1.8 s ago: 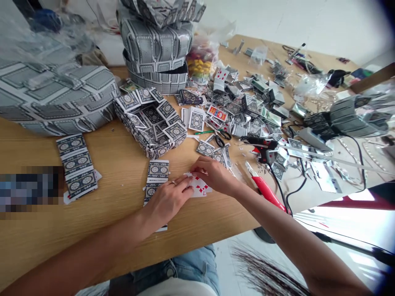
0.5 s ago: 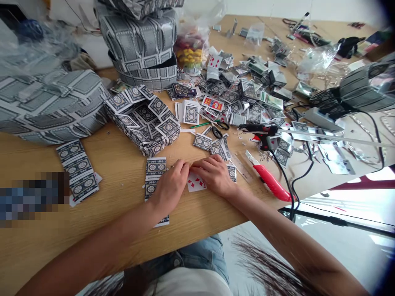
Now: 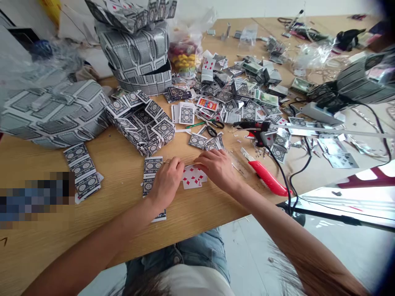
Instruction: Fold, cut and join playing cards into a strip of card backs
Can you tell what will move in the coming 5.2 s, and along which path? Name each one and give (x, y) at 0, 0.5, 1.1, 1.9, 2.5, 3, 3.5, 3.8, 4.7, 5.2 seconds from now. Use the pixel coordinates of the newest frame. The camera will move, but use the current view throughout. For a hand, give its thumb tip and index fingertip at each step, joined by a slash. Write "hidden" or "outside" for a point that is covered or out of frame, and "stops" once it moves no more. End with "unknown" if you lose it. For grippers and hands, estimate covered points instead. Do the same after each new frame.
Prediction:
left hand: (177, 170)/(181, 171) (177, 166)/(183, 169) (182, 177)/(184, 174) (181, 177)/(183, 173) (182, 176)/(184, 168) (184, 189)/(188, 186) (178, 187)/(181, 189) (176, 186)/(182, 188) (186, 181)/(186, 183) (185, 177)/(185, 179)
right hand: (195, 164)/(195, 164) (197, 165)/(195, 166) (197, 167)/(195, 171) (194, 172)/(190, 170) (204, 180)/(199, 176) (198, 187)/(197, 183) (199, 187)/(203, 190) (200, 187)/(202, 191) (200, 187)/(198, 182) (198, 179)/(199, 182)

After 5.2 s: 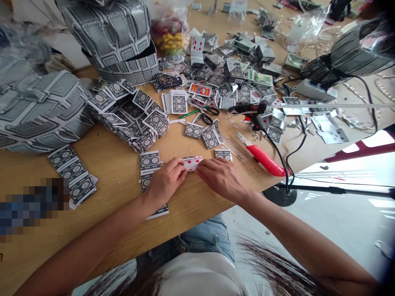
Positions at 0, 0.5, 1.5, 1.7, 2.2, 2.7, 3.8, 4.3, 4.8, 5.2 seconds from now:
red diamond playing cards, crossed pair: (191, 164) (190, 164) (190, 165) (190, 165) (190, 164) (189, 165) (189, 164) (192, 163) (176, 167) (159, 169)
left hand: (184, 169)/(184, 172) (182, 170)/(184, 171) (182, 172)/(185, 173) (182, 172)/(184, 176) (183, 169)/(181, 173) (182, 172)/(179, 173) (180, 169)/(178, 165) (182, 169)/(189, 158) (164, 158)/(180, 164) (157, 163)/(174, 170)
right hand: (197, 170)/(198, 172) (198, 166)/(199, 173) (200, 173)/(196, 174) (198, 173)/(197, 175) (198, 169)/(197, 172) (197, 169)/(199, 173) (198, 167)/(198, 167) (197, 166)/(201, 150) (183, 167)/(187, 166) (157, 153)/(166, 167)

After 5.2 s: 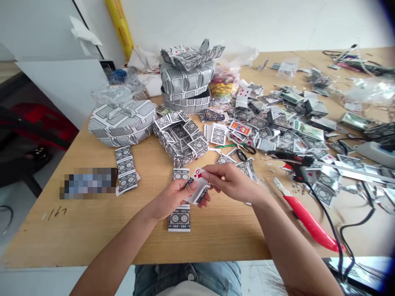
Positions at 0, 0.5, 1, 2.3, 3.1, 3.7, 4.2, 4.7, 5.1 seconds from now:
red diamond playing cards, crossed pair: (198, 187) (185, 170) (186, 173) (184, 173) (185, 175) (180, 177) (175, 175) (179, 177) (180, 177)
left hand: (200, 182)/(209, 193) (184, 172)/(194, 170) (184, 176)/(193, 168) (184, 171)/(193, 170) (192, 173)/(195, 168) (186, 171)/(191, 168) (175, 165)/(182, 161) (182, 167)/(188, 167) (185, 168)/(190, 167)
right hand: (201, 174)/(202, 187) (189, 179)/(189, 175) (192, 173)/(193, 187) (190, 172)/(189, 178) (191, 175)/(190, 182) (188, 176)/(189, 187) stops

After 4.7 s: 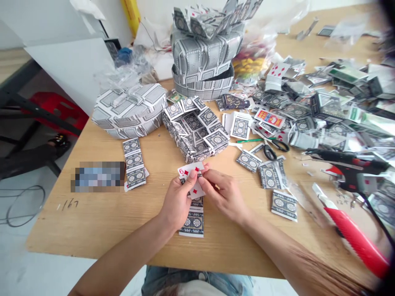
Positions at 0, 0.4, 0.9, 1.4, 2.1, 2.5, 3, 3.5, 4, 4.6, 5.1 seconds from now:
red diamond playing cards, crossed pair: (193, 179) (195, 180) (207, 176) (211, 187) (209, 180) (209, 178) (207, 183) (206, 183) (204, 178) stops
left hand: (199, 169)/(204, 168) (202, 171)/(207, 168) (200, 168)/(214, 166) (214, 182)/(223, 184) (207, 175)/(217, 181) (210, 176)/(216, 174) (210, 177)/(219, 179) (212, 179)/(218, 178) (205, 174)/(209, 164) (209, 177)/(213, 171) (209, 178)/(213, 179)
right hand: (199, 181)/(204, 193) (201, 180)/(205, 192) (211, 170)/(217, 186) (214, 174)/(210, 173) (210, 174)/(209, 176) (207, 173)/(207, 174) (214, 168)/(212, 174) (215, 167)/(215, 179) (209, 175)/(209, 173) stops

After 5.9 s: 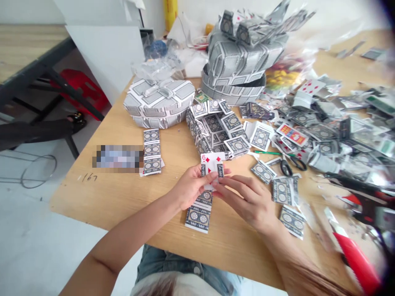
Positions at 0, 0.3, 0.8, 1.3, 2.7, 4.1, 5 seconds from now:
red diamond playing cards, crossed pair: (212, 169) (215, 170) (215, 171) (212, 172) (212, 170) (214, 175) (251, 209)
left hand: (224, 173)/(227, 168) (225, 173)/(227, 168) (225, 173)/(228, 168) (223, 172)/(226, 168) (225, 175)/(225, 171) (229, 182)/(227, 179) (280, 220)/(254, 208)
right hand: (223, 193)/(212, 185) (221, 192)/(212, 188) (222, 193)/(213, 192) (223, 193)/(215, 191) (222, 194)/(214, 193) (218, 202)/(209, 197) (277, 216)/(269, 204)

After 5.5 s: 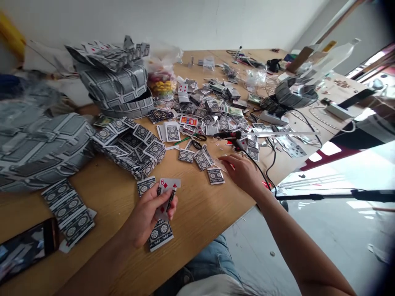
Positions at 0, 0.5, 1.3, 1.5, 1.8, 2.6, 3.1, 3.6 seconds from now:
red diamond playing cards, crossed pair: (167, 196) (146, 193) (127, 196) (125, 193) (133, 196) (136, 196) stops
black-handled scissors: (194, 140) (197, 138) (194, 213) (196, 208) (194, 221) (189, 220) stops
left hand: (178, 189)/(170, 193) (154, 187)/(154, 192) (135, 192)/(132, 192) (132, 189)/(129, 189) (139, 192)/(137, 194) (145, 192)/(142, 192) (144, 190)/(139, 191) (142, 190)/(139, 189)
right hand: (223, 161)/(217, 160) (201, 142)/(196, 134) (187, 247)/(187, 222) (189, 242)/(192, 216) (183, 264)/(186, 227) (166, 252)/(185, 228) (165, 248)/(186, 227) (175, 251)/(184, 227)

